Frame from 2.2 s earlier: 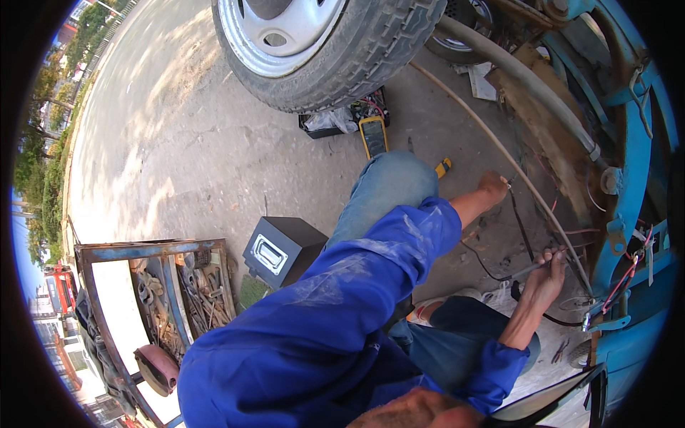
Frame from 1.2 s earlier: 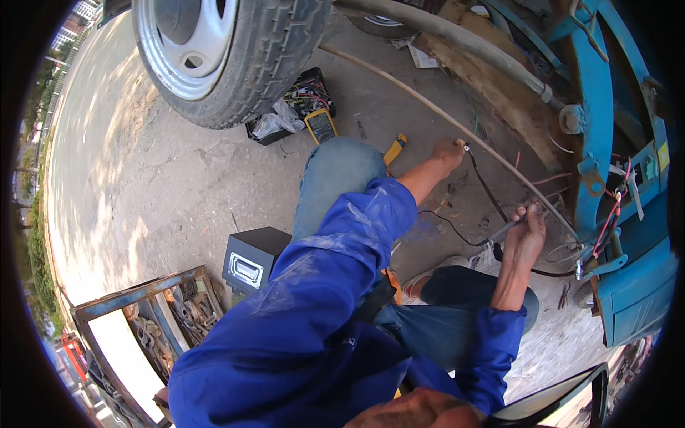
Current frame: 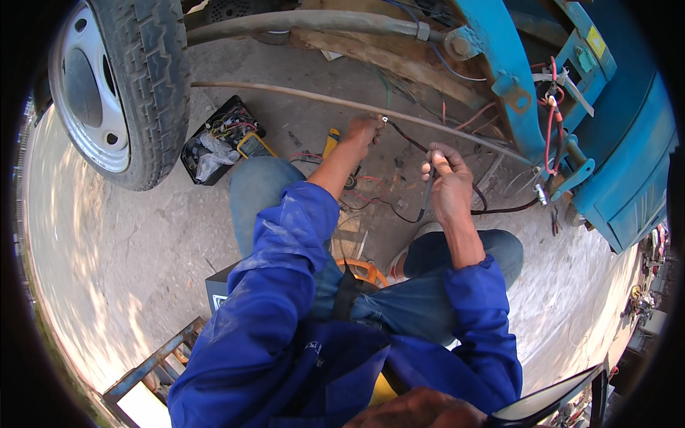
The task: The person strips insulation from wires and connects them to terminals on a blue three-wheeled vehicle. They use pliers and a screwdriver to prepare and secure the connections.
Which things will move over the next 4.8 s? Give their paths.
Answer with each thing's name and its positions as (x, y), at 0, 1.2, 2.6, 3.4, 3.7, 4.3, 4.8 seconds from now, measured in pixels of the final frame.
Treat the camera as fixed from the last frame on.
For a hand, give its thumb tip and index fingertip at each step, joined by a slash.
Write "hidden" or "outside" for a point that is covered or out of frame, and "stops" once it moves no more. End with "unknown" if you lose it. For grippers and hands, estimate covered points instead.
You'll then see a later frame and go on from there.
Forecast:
black multimeter probe: (428, 190) (388, 162) (377, 178) (386, 178) (389, 178) (384, 173) (411, 188)
left hand: (381, 120)/(382, 121) (383, 110)/(387, 113) (380, 111)/(383, 107) (376, 114)/(378, 110) (374, 116)/(377, 110) (371, 117)/(376, 107) (371, 110)/(369, 104)
right hand: (437, 152)/(432, 146) (391, 139)/(385, 142) (392, 130)/(383, 134) (390, 129)/(391, 137) (392, 126)/(385, 135) (387, 127)/(383, 133) (406, 138)/(407, 134)

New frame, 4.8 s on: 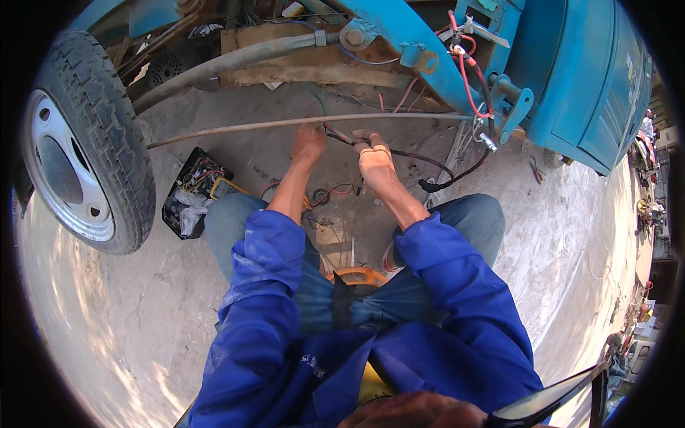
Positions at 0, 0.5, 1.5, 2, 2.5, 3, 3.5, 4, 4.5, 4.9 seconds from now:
black multimeter probe: (375, 183) (409, 190) (408, 169) (416, 173) (394, 197) (388, 192) (390, 206) (394, 207) (396, 194) (401, 191)
thick black cable with ring terminals: (437, 164) (438, 166) (457, 169) (469, 167) (434, 167) (434, 166) (432, 163) (431, 162) (437, 167) (446, 171)
left hand: (319, 124)/(316, 119) (388, 128)/(387, 120) (402, 124)/(407, 125) (411, 129)/(415, 133) (407, 149)/(407, 146) (394, 144)/(385, 134) (400, 153)/(395, 151) (403, 160)/(399, 163) (399, 142)/(393, 148) (410, 131)/(409, 125)
right hand: (356, 139)/(356, 135) (407, 150)/(395, 142) (411, 133)/(408, 127) (419, 133)/(415, 128) (392, 156)/(388, 147) (383, 156)/(377, 151) (386, 160)/(379, 158) (386, 168)/(380, 165) (396, 150)/(389, 149) (401, 148)/(395, 146)

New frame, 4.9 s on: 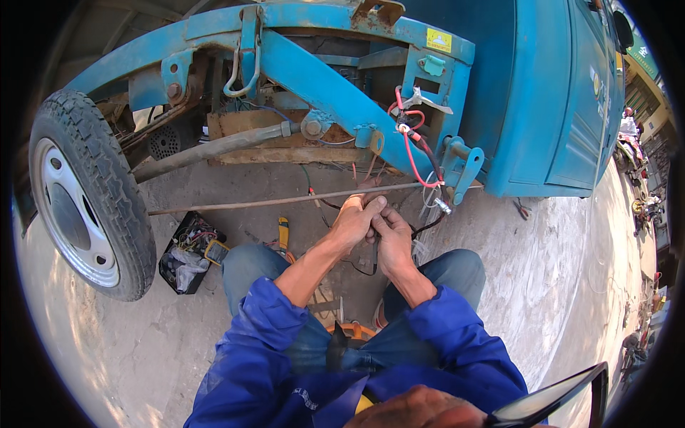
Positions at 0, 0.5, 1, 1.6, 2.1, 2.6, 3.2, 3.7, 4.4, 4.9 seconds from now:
black multimeter probe: (376, 253) (378, 251) (370, 261) (373, 264) (372, 266) (387, 249) (427, 270) (379, 250) (426, 253) hidden
thick black cable with ring terminals: (420, 229) (421, 229) (403, 223) stops
left hand: (379, 197)/(380, 191) (363, 192)/(368, 191) (359, 194)/(363, 196) (294, 181)/(298, 179) (284, 190)/(289, 185) (341, 214)/(345, 215) (318, 212)/(316, 216) (291, 203)/(289, 206) (354, 252)/(351, 257) (381, 141)/(381, 130)
right hand: (374, 213)/(368, 212) (376, 213)/(371, 211) (355, 228)/(352, 231) (359, 229)/(353, 231) (356, 232)/(350, 234) (368, 238)/(365, 236) (411, 234)/(410, 226) (365, 241)/(366, 236) (412, 230)/(413, 215) (407, 144)/(416, 130)

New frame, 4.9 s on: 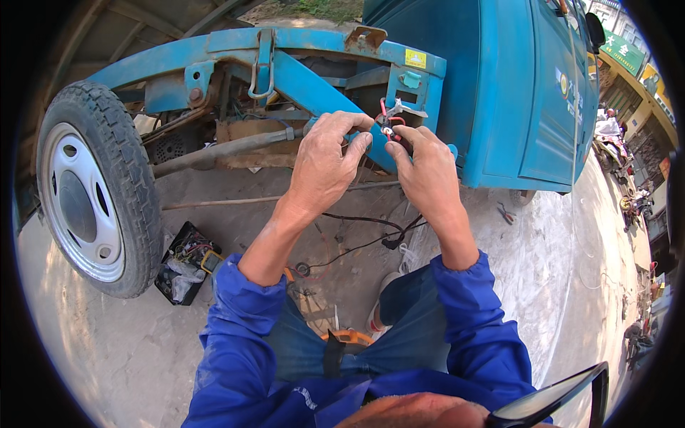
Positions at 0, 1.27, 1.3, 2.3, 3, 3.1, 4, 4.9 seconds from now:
left hand: (370, 141)/(370, 133) (390, 140)/(384, 136) (390, 140)/(384, 136) (391, 144)/(388, 139) (390, 144)/(385, 140) (390, 144)/(387, 135) (388, 141)/(398, 123) (391, 141)/(399, 126)
right hand: (392, 145)/(399, 134) (407, 146)/(409, 139) (408, 145)/(409, 139) (408, 142)/(413, 139) (405, 151)/(408, 144) (407, 152)/(411, 145) (406, 147)/(411, 151) (410, 158)/(412, 159)

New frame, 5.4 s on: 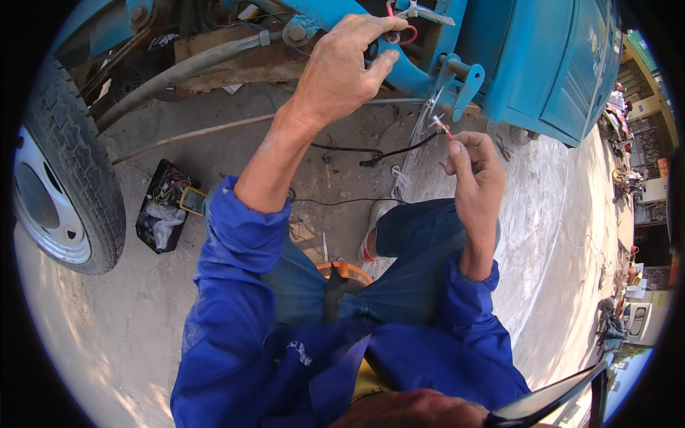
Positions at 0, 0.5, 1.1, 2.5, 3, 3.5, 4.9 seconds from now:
black multimeter probe: hidden (462, 175) (417, 130) (412, 100) (413, 105) (425, 105) (428, 110)
thick black cable with ring terminals: (374, 152) (322, 192) stops
left hand: (394, 53)/(405, 24) (391, 38)/(401, 21) (379, 34)/(399, 20) (377, 31)/(400, 21) (375, 30)/(396, 19) (387, 36)/(404, 30) (402, 58)/(399, 31)
right hand: (454, 142)/(454, 142) (496, 145)/(493, 112) (402, 59)/(399, 41) (405, 39)/(388, 45) (402, 36)/(385, 44) (414, 43)/(403, 40) (419, 46)/(407, 43)

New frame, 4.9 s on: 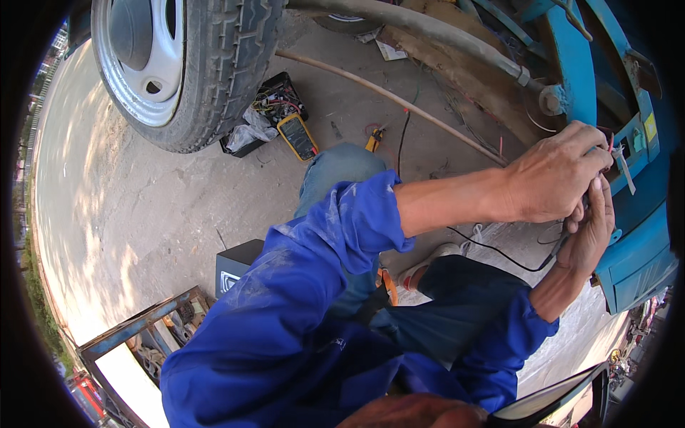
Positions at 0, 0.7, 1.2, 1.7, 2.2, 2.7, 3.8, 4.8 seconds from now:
black multimeter probe: (567, 230) (570, 214) (566, 248) (458, 245) (443, 221) (442, 230) (431, 226) (429, 224)
left hand: (590, 187)/(603, 165) (520, 210)/(544, 214) (478, 209)/(495, 200) (455, 165)/(467, 140) (493, 133)/(516, 100) (469, 154)/(484, 135) (395, 116)/(391, 100) (412, 113)/(408, 106)
right hand: (598, 179)/(590, 165) (595, 177)/(583, 169) (598, 213)/(587, 197) (463, 210)/(451, 204) (439, 209)/(433, 192) (444, 207)/(439, 198) (428, 223)/(422, 215) (423, 219)/(418, 212)

